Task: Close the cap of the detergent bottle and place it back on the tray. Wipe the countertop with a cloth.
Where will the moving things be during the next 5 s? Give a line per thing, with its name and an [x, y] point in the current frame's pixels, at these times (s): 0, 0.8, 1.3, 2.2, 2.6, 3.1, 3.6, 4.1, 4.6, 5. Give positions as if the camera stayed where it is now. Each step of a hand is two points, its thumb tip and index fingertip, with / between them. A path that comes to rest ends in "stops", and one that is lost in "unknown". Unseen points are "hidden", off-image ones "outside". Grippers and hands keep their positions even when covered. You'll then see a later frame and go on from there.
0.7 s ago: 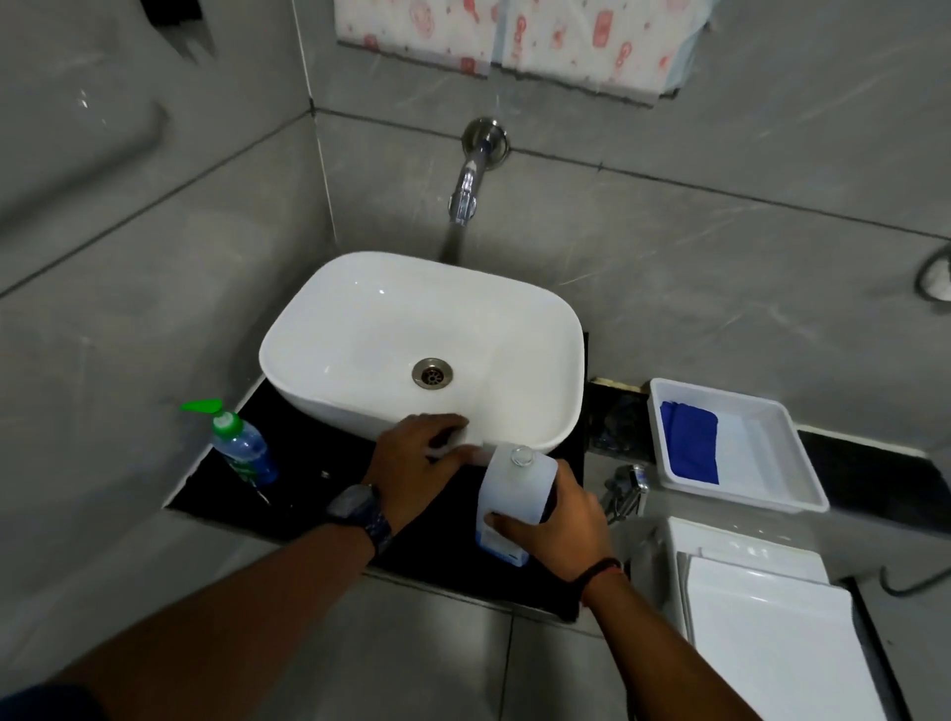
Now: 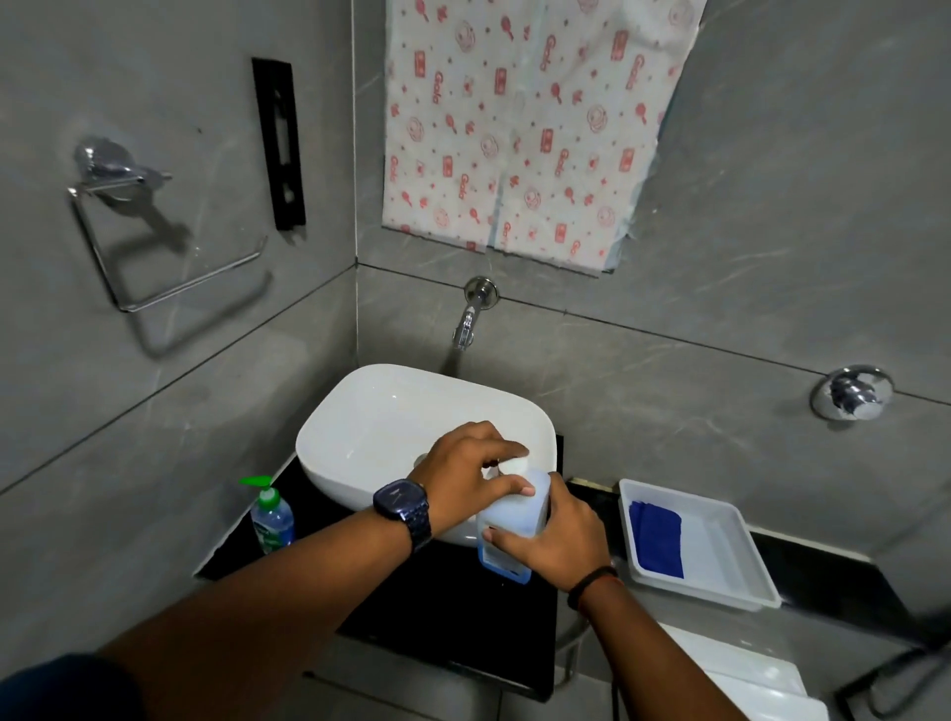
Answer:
translucent blue detergent bottle: [513, 520] [530, 515] [525, 510] [535, 490] [581, 433] [711, 477] [726, 512] [717, 509] stops
white bottle cap: [514, 465] [540, 462] [532, 451] [541, 429] [604, 380] [744, 449] [745, 495] [734, 486] stops
left hand: [531, 487]/[527, 452] [509, 447]/[513, 429] [538, 465]/[538, 441] [553, 446]/[553, 429] [566, 485]/[561, 420] [701, 506]/[678, 473] [668, 522]/[648, 478] [655, 531]/[635, 486] [651, 519]/[631, 481] [612, 547]/[600, 517]
right hand: [485, 531]/[528, 487] [506, 524]/[547, 477] [499, 514]/[540, 467] [513, 501]/[539, 442] [571, 445]/[592, 397] [705, 476]/[740, 465] [713, 508]/[744, 505] [680, 518]/[711, 540] [663, 513]/[666, 517] [651, 518]/[650, 538]

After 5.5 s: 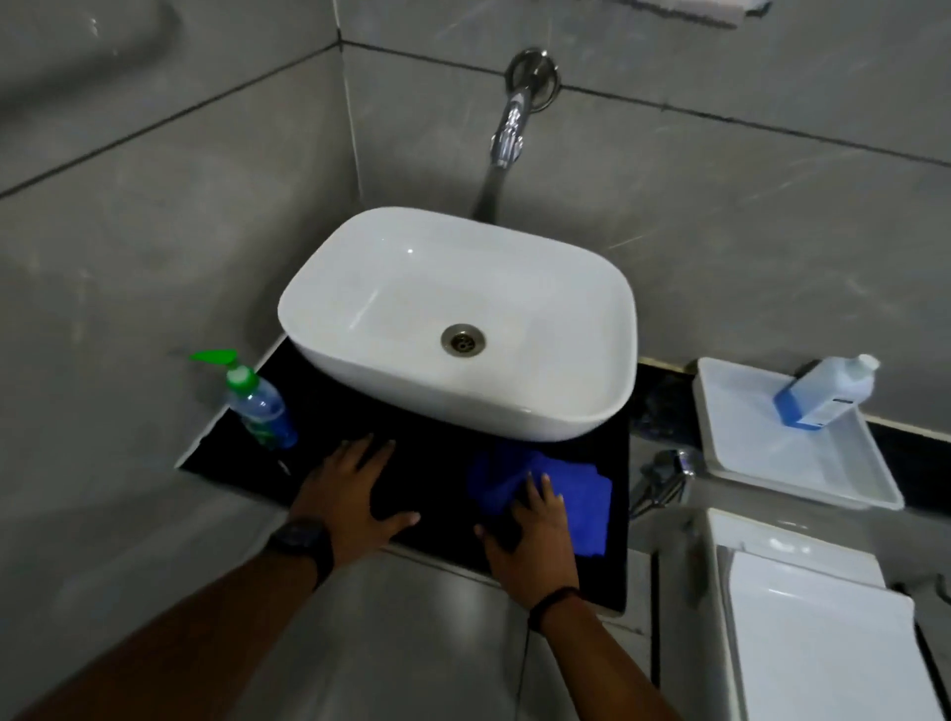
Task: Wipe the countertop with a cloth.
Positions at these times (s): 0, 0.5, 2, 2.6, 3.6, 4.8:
blue cloth: [544, 500] [480, 476] [478, 511] [480, 505] [528, 488] [752, 426]
left hand: [411, 514]/[387, 442] [387, 521]/[361, 436] [386, 526]/[363, 435] [386, 526]/[363, 436] [447, 509]/[420, 453] [741, 445]/[723, 392]
right hand: [481, 522]/[501, 507] [428, 478]/[460, 440] [436, 530]/[456, 474] [442, 520]/[462, 467] [571, 495]/[568, 484] [772, 457]/[758, 456]

